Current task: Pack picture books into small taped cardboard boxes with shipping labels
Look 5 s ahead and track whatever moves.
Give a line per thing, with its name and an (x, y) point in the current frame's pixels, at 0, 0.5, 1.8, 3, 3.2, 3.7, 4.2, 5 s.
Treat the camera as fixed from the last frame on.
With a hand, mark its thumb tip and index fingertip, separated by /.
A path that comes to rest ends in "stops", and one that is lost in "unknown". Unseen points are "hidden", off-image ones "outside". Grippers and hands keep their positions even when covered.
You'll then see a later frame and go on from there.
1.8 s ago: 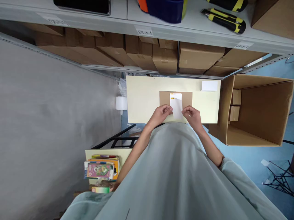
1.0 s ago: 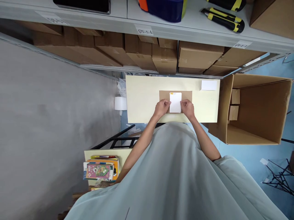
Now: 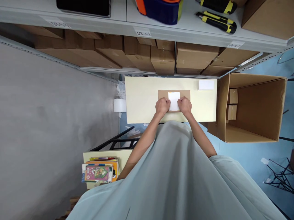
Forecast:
white shipping label: (174, 101) (174, 101) (174, 102) (163, 89) stops
small flat cardboard box: (174, 101) (174, 101) (174, 101) (163, 90) stops
orange and blue tape dispenser: (159, 10) (159, 10) (159, 10) (159, 10) (159, 10) (159, 10) (160, 4) (181, 117)
left hand: (169, 101)/(169, 103) (172, 107)/(168, 105) (172, 100)/(167, 105) (152, 97)/(150, 90) (150, 97)/(150, 91) (147, 96)/(148, 92) (144, 86)/(147, 86) (158, 107)/(163, 105)
right hand: (179, 100)/(179, 102) (178, 106)/(180, 104) (178, 101)/(180, 103) (178, 99)/(177, 93) (177, 99)/(177, 96) (184, 93)/(185, 88) (158, 13)/outside (177, 123)/(183, 122)

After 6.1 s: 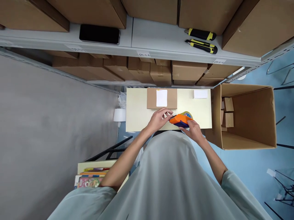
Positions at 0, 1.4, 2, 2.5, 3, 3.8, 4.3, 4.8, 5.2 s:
white shipping label: (162, 98) (162, 98) (162, 98) (160, 96) (160, 101) (164, 99) (167, 100) (168, 100) (167, 111)
small flat cardboard box: (162, 99) (162, 99) (162, 99) (160, 96) (161, 102) (165, 102) (166, 102) (166, 101) (166, 107)
orange and blue tape dispenser: (181, 120) (188, 111) (187, 107) (186, 109) (179, 120) (179, 122) (203, 114) (185, 102) (172, 121)
left hand: (171, 115)/(172, 114) (166, 113)/(166, 114) (164, 109)/(161, 108) (163, 102)/(166, 105) (159, 109)/(159, 110) (169, 99)/(160, 96) (170, 101)/(162, 97) (170, 102)/(164, 96) (172, 99)/(166, 92)
right hand: (179, 127)/(184, 125) (187, 116)/(190, 112) (185, 112)/(188, 110) (185, 112)/(187, 110) (181, 123)/(181, 123) (181, 126)/(181, 125) (202, 118)/(205, 118) (186, 106)/(187, 102) (176, 124)/(174, 122)

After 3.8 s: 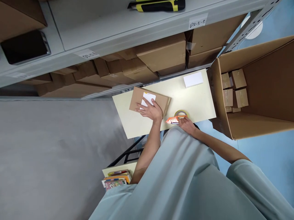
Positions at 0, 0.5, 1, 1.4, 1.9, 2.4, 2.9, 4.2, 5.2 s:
white shipping label: (148, 100) (151, 100) (152, 100) (156, 113) (158, 112) (160, 111) (159, 114) (155, 109) (154, 109)
small flat cardboard box: (150, 103) (151, 102) (150, 102) (153, 109) (155, 109) (156, 108) (155, 109) (158, 109) (154, 108)
orange and blue tape dispenser: (177, 119) (203, 104) (178, 94) (169, 119) (172, 124) (202, 109) (186, 102) (190, 97) (185, 101)
left hand: (153, 99)/(143, 97) (156, 100)/(147, 97) (157, 101)/(149, 95) (157, 96)/(150, 90) (158, 99)/(153, 92) (158, 98)/(152, 91) (162, 99)/(160, 92) (171, 112)/(175, 108) (172, 110)/(175, 105)
right hand: (179, 123)/(179, 121) (202, 110)/(206, 108) (179, 100)/(180, 94) (172, 123)/(171, 119) (176, 127)/(173, 123) (202, 115)/(205, 111) (186, 108)/(188, 103) (192, 103)/(193, 98) (186, 106)/(188, 102)

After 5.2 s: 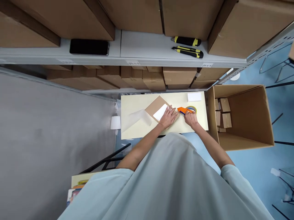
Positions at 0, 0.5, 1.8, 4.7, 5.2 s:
small flat cardboard box: (162, 112) (164, 114) (159, 120) (168, 116) (166, 118)
orange and blue tape dispenser: (187, 111) (189, 107) (145, 45) (148, 43) (148, 43)
left hand: (175, 117)/(179, 113) (176, 123)/(180, 120) (147, 92)/(147, 82) (157, 116)/(157, 112) (160, 118)/(157, 117)
right hand: (187, 116)/(188, 113) (184, 111)/(189, 108) (149, 50)/(150, 38) (184, 112)/(183, 108) (175, 116)/(180, 111)

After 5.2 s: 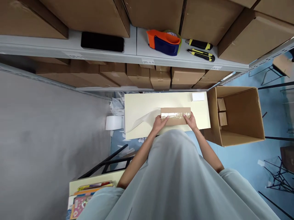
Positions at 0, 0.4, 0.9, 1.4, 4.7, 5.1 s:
white shipping label: hidden hidden (197, 116) (232, 121) hidden hidden
small flat cardboard box: (175, 116) (174, 117) (191, 123) (228, 127) (208, 114) (208, 114)
left hand: (168, 116)/(164, 115) (166, 116)/(164, 113) (178, 120)/(178, 116) (213, 121)/(209, 117) (213, 115)/(210, 113) (228, 118)/(224, 116)
right hand: (184, 114)/(186, 109) (184, 114)/(185, 111) (201, 129)/(205, 123) (232, 135)/(233, 131) (213, 117)/(213, 116) (230, 119)/(227, 118)

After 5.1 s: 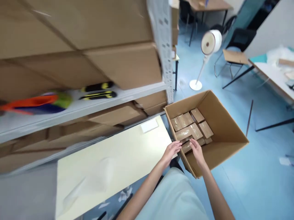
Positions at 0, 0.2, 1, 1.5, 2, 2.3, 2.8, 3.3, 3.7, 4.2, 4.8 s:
left hand: (180, 145)/(180, 142) (145, 173)/(148, 166) unknown
right hand: (189, 143)/(190, 139) (173, 161)/(173, 154) outside unknown

